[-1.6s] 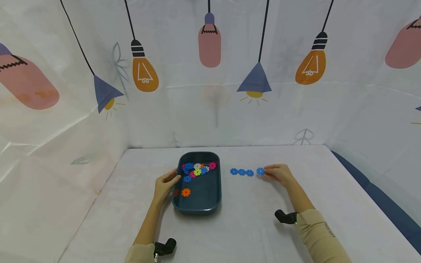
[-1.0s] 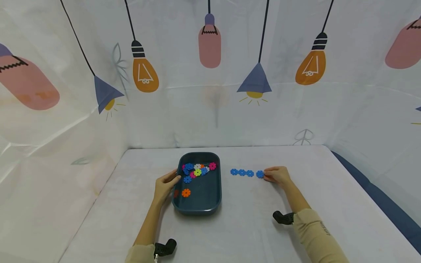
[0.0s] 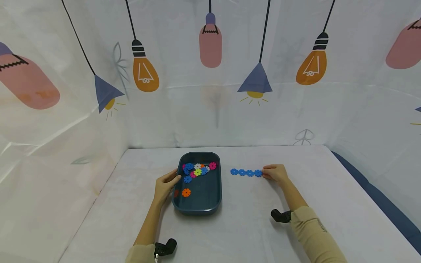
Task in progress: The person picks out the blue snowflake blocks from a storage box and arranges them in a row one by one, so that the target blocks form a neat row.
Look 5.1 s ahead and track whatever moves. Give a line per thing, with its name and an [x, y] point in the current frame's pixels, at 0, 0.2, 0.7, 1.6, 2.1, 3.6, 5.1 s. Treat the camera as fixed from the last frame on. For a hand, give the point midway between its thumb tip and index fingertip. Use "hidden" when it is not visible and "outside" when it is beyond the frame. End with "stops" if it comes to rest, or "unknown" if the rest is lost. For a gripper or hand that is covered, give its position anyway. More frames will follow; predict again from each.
blue snowflake block: [190, 167] [190, 167] [190, 167] [190, 167] [190, 167] hidden [224, 163]
right hand: [265, 171] [266, 171] [256, 162] [213, 157] [198, 159] [185, 172] [227, 162]

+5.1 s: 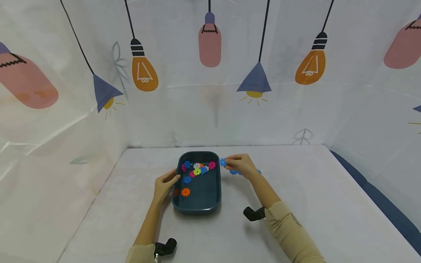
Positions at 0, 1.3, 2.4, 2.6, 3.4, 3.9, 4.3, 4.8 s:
blue snowflake block: [223, 162] [267, 170] [265, 172] stops
right hand: [227, 161] [274, 171] [272, 171] [272, 171] [268, 166] [242, 159] [212, 159] [190, 170]

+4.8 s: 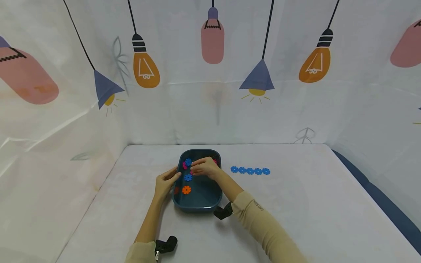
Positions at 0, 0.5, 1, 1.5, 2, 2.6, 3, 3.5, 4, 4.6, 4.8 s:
blue snowflake block: [188, 178] [188, 178] [187, 179] [189, 178] [190, 175] [191, 170] [210, 163] [242, 162] [267, 164] [277, 171] [276, 173]
right hand: [191, 168] [186, 173] [188, 175] [192, 175] [181, 179] [193, 170] [213, 163] [247, 162] [275, 165] [283, 173] [283, 173]

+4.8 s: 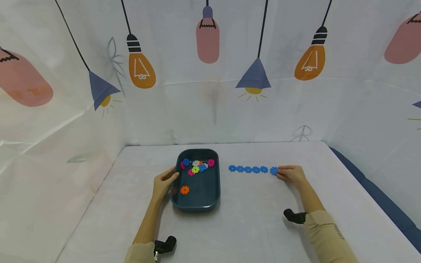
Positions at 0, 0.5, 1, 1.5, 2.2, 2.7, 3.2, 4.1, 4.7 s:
right hand: [281, 171] [280, 170] [280, 168] [280, 167] [245, 154] [204, 155] [188, 157] [183, 162] [187, 161]

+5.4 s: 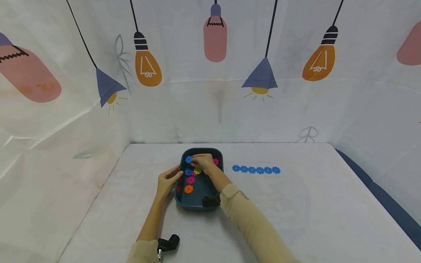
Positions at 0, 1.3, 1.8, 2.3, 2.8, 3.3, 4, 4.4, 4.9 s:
blue snowflake block: [189, 159] [251, 160] [284, 164] [286, 169] stops
right hand: [191, 159] [257, 160] [290, 164] [293, 168] [292, 168] [292, 169] [249, 154] [216, 152] [198, 158]

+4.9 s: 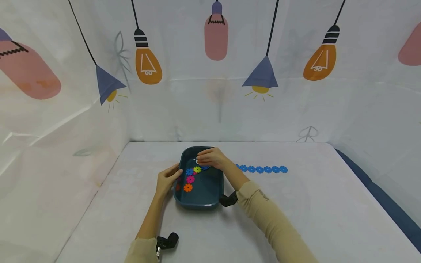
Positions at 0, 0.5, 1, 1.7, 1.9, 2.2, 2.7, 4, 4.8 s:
blue snowflake block: [189, 172] [189, 172] [188, 173] [187, 176] [186, 176] [188, 171] [205, 163] [292, 166] [294, 170]
right hand: [198, 157] [191, 163] [188, 170] [183, 175] [185, 175] [190, 170] [209, 161] [300, 168] [301, 170]

